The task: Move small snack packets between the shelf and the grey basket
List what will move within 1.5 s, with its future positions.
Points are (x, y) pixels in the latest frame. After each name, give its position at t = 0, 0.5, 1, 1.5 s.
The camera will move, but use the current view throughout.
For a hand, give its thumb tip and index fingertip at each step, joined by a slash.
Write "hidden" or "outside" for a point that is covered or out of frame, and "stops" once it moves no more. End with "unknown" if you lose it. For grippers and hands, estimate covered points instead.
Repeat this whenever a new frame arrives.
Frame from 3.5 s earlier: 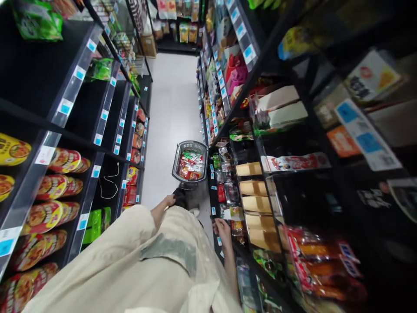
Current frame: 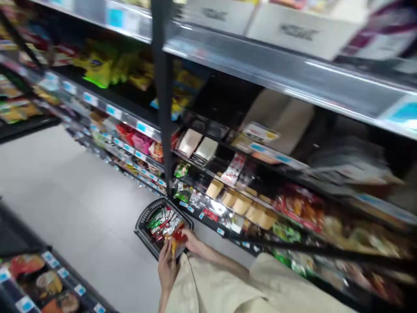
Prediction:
small red and yellow snack packet: (177, 238) (195, 232) (212, 233) (241, 234)
left hand: (173, 254)/(173, 244) (193, 240)/(189, 237) (214, 242)/(207, 231) (238, 237)/(232, 233)
right hand: (177, 234)/(179, 236) (193, 238)/(194, 232) (213, 229)/(211, 228) (240, 231)/(235, 226)

